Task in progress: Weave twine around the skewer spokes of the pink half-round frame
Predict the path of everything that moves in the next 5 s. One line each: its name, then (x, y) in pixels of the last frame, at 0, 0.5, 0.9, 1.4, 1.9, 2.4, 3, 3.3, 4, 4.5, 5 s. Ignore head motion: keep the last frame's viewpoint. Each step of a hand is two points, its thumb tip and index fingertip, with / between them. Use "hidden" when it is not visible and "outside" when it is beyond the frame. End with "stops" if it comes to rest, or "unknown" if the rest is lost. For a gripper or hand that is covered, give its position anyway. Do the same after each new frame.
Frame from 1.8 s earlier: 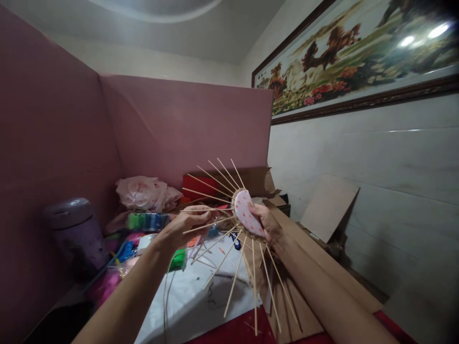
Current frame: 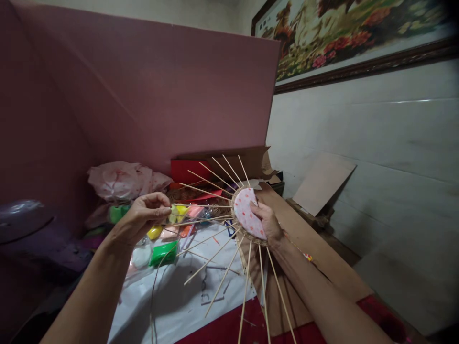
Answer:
pink half-round frame with skewer spokes: (248, 213) (249, 214) (247, 215) (246, 214) (247, 213) (249, 213) (250, 213) (240, 220) (236, 225) (244, 219) (242, 220)
length of brown twine: (172, 207) (190, 216) (202, 218) (207, 222) (190, 212) (188, 216) (194, 217) (200, 215) (200, 212) (179, 204) (175, 199)
left hand: (172, 211)/(167, 210) (193, 218)/(191, 220) (206, 219)/(214, 212) (206, 223)/(204, 232) (192, 214)/(197, 218) (186, 217)/(184, 216) (194, 220)/(192, 220) (205, 218)/(202, 224) (203, 212)/(201, 216) (179, 206)/(180, 205) (175, 200)/(174, 201)
right hand: (248, 202)/(246, 203) (249, 202)/(246, 202) (248, 203)/(244, 204) (246, 204)/(243, 203) (247, 202)/(246, 205) (247, 202)/(247, 203) (249, 201)/(247, 202) (240, 209)/(236, 208) (234, 215)/(230, 214) (243, 208)/(242, 211) (240, 209)/(241, 212)

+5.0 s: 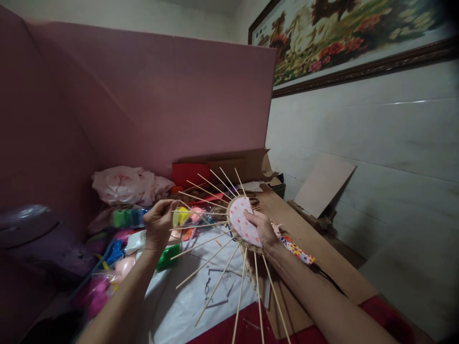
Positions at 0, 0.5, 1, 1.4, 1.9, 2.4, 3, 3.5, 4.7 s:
pink half-round frame with skewer spokes: (244, 222) (234, 236) (237, 232) (239, 228) (238, 231) (234, 244) (234, 243) (235, 242) (231, 255)
length of brown twine: (177, 202) (192, 212) (179, 206) (165, 199) (166, 199) (190, 212) (176, 205) (162, 198) hidden
left hand: (177, 203)/(176, 204) (195, 210)/(196, 214) (183, 206)/(183, 207) (161, 200)/(161, 200) (167, 200)/(166, 201) (193, 212)/(193, 213) (177, 206)/(177, 208) (159, 200)/(160, 199) unknown
right hand: (242, 211)/(242, 214) (233, 224)/(227, 222) (234, 221)/(230, 221) (236, 218)/(235, 221) (235, 223)/(233, 223) (231, 233)/(223, 231) (231, 233)/(224, 232) (230, 232)/(226, 233) (229, 244)/(217, 239)

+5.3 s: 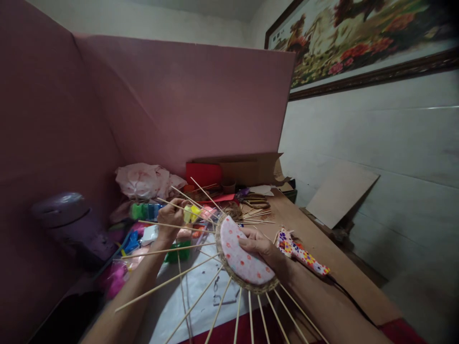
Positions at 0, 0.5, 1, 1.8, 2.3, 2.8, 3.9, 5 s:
pink half-round frame with skewer spokes: (243, 253) (240, 259) (236, 272) (238, 264) (242, 251) (255, 224) (272, 196) (247, 196)
length of brown twine: (186, 203) (168, 191) (173, 191) (207, 216) (222, 226) (240, 238) (236, 224) (274, 215)
left hand: (186, 203)/(186, 204) (168, 190)/(167, 193) (174, 190)/(172, 193) (213, 220)/(209, 224) unknown
right hand: (242, 242)/(229, 238) (238, 248)/(226, 246) (234, 263)/(224, 262) (241, 252)/(228, 248) (244, 241)/(231, 233) (260, 213)/(250, 206) (278, 200)/(279, 203) (256, 212)/(252, 208)

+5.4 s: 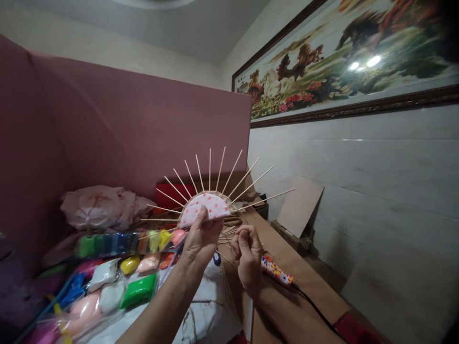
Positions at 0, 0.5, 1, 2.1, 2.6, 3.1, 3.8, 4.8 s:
pink half-round frame with skewer spokes: (204, 208) (200, 207) (198, 204) (206, 208) (203, 209) (203, 210) (201, 210) (168, 199)
length of brown twine: (237, 232) (237, 226) (240, 218) (239, 235) (237, 229) (237, 230) (239, 230) (248, 224)
left hand: (206, 209)/(209, 207) (203, 207)/(204, 208) (199, 201)/(206, 203) (212, 205)/(219, 206) (211, 206)/(216, 209) (214, 208)/(217, 210) (215, 212)/(214, 211) (184, 203)/(179, 198)
right hand: (243, 230)/(238, 237) (240, 229)/(234, 234) (242, 223)/(240, 227) (230, 231)/(229, 238) (233, 230)/(233, 234) (233, 227)/(231, 230) (238, 225)/(234, 226) (249, 224)/(250, 226)

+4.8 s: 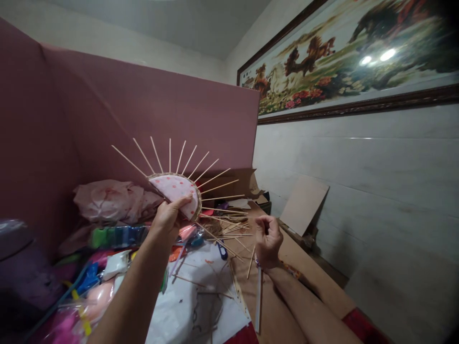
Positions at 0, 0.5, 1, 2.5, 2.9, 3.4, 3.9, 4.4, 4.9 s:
pink half-round frame with skewer spokes: (177, 193) (210, 204) (218, 206) (198, 202) (217, 209) (219, 213) (222, 215) (198, 205) (193, 206)
length of brown twine: (255, 220) (248, 220) (252, 221) (253, 217) (250, 220) (250, 220) (250, 217) (260, 216) (267, 213)
left hand: (193, 198)/(188, 193) (214, 204)/(215, 205) (226, 208)/(229, 209) (204, 209)/(207, 207) (226, 222)/(230, 217) (229, 217)/(231, 218) (232, 220)/(237, 221) (209, 213)/(210, 208) (201, 217)/(203, 212)
right hand: (257, 220)/(257, 222) (247, 220)/(246, 224) (251, 217)/(250, 220) (254, 215)/(255, 219) (249, 217)/(248, 220) (251, 218)/(249, 221) (250, 217)/(251, 221) (261, 212)/(260, 213) (270, 211)/(269, 213)

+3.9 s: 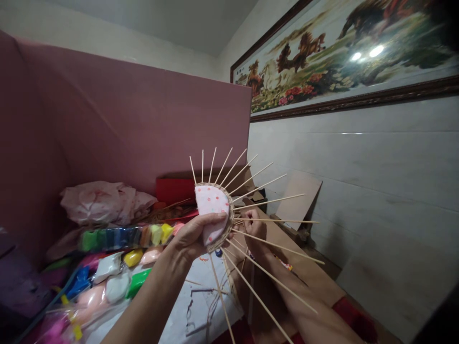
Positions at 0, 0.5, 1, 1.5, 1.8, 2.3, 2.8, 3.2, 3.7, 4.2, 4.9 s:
pink half-round frame with skewer spokes: (214, 213) (190, 204) (185, 205) (186, 205) (184, 206) (185, 208) (214, 216) (224, 221) (226, 227) (218, 222) (192, 217)
length of brown twine: (243, 214) (254, 213) (259, 209) (259, 210) (258, 211) (259, 211) (256, 212) (249, 212) (250, 214) (249, 213) (261, 208)
left hand: (224, 218)/(229, 219) (201, 212)/(203, 207) (194, 216)/(195, 210) (193, 216)/(195, 211) (192, 216)/(194, 210) (194, 217)/(196, 214) (218, 227)/(225, 221) (227, 215)/(234, 218) (231, 228)/(235, 228) (224, 227)/(227, 221) (196, 222)/(200, 218)
right hand: (243, 214)/(244, 218) (254, 209)/(253, 210) (262, 207)/(261, 210) (263, 207)/(262, 211) (264, 210)/(262, 212) (265, 209)/(263, 212) (256, 208)/(254, 213) (249, 210)/(249, 215) (247, 212)/(246, 218) (251, 210)/(250, 214) (264, 206)/(263, 208)

